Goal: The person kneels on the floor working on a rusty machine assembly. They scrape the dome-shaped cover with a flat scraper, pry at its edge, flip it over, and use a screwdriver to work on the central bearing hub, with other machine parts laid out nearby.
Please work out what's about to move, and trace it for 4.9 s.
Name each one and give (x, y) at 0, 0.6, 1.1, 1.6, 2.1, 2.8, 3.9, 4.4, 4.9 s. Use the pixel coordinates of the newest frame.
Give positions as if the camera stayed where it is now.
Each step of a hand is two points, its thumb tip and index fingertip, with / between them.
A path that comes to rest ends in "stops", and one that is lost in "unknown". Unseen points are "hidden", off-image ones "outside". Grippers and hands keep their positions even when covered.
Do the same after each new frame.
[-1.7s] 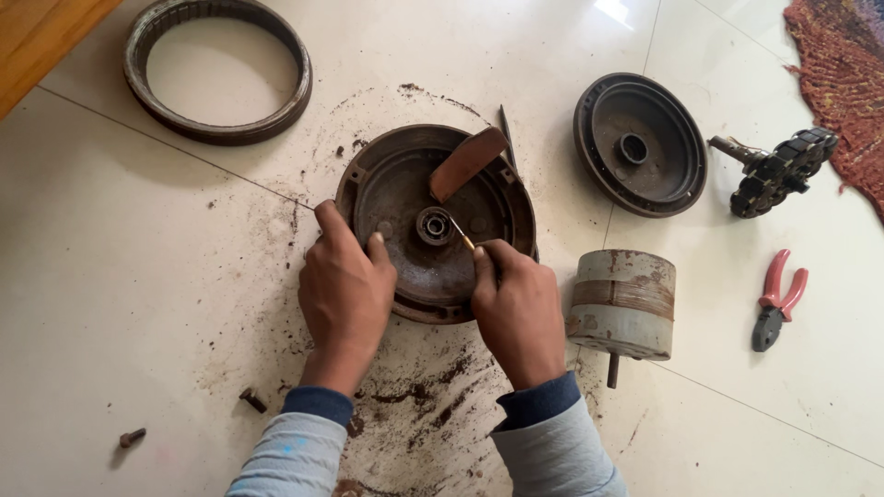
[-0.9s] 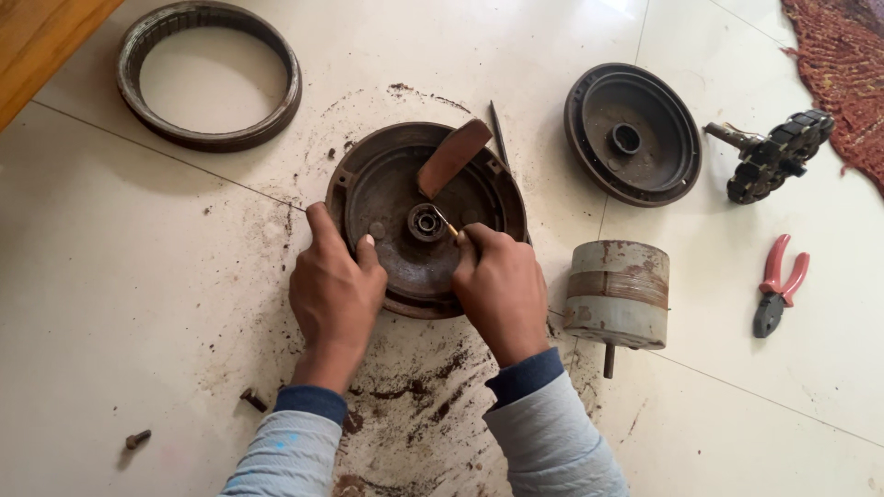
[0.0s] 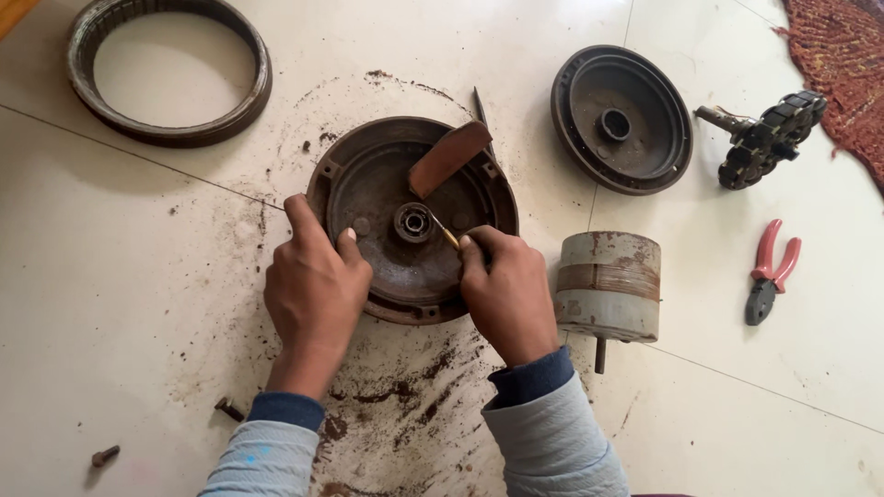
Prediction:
small screwdriver with yellow handle: (453, 240) (456, 242) (453, 229) (462, 244) (444, 229) (452, 242) (407, 268) (445, 250) (443, 249)
left hand: (345, 232)/(307, 212) (346, 236)/(310, 218) (349, 237)/(312, 215) (348, 238)/(312, 216) (349, 241)/(313, 217) (351, 241)/(317, 221) (353, 237)/(324, 222) stops
right hand: (463, 239)/(465, 242) (455, 240)/(457, 234) (464, 236)/(468, 230) (467, 254)/(471, 246) (464, 248)/(467, 247) (462, 248)/(461, 254) (420, 269)/(428, 274) (445, 261)/(450, 269) (435, 262)/(441, 271)

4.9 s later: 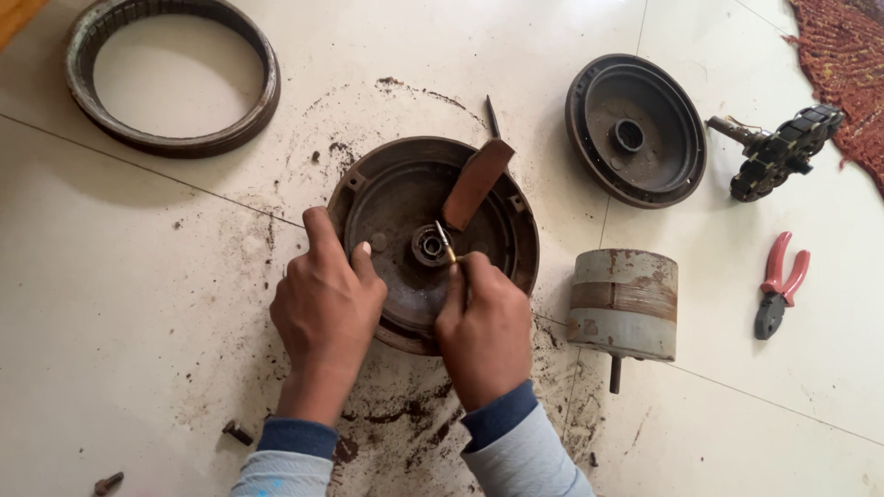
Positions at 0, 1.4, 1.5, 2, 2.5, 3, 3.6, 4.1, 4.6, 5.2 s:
small screwdriver with yellow handle: (452, 257) (473, 285) (472, 284) (469, 277) (453, 272) (428, 265) (429, 272) (430, 256) (434, 238) (450, 253)
left hand: (358, 247)/(331, 232) (356, 244)/(322, 225) (355, 245)/(322, 226) (357, 241)/(319, 214) (352, 238)/(314, 206) (353, 235)/(316, 208) (353, 234)/(319, 207) (355, 237)/(318, 209) (352, 237)/(316, 210) (357, 236)/(325, 214)
right hand: (443, 270)/(449, 280) (482, 297)/(478, 285) (484, 298)/(480, 286) (482, 287)/(472, 273) (458, 284)/(446, 273) (434, 281)/(434, 274) (431, 277)/(431, 276) (434, 268)/(433, 267) (440, 256)/(443, 260) (450, 268)/(452, 262)

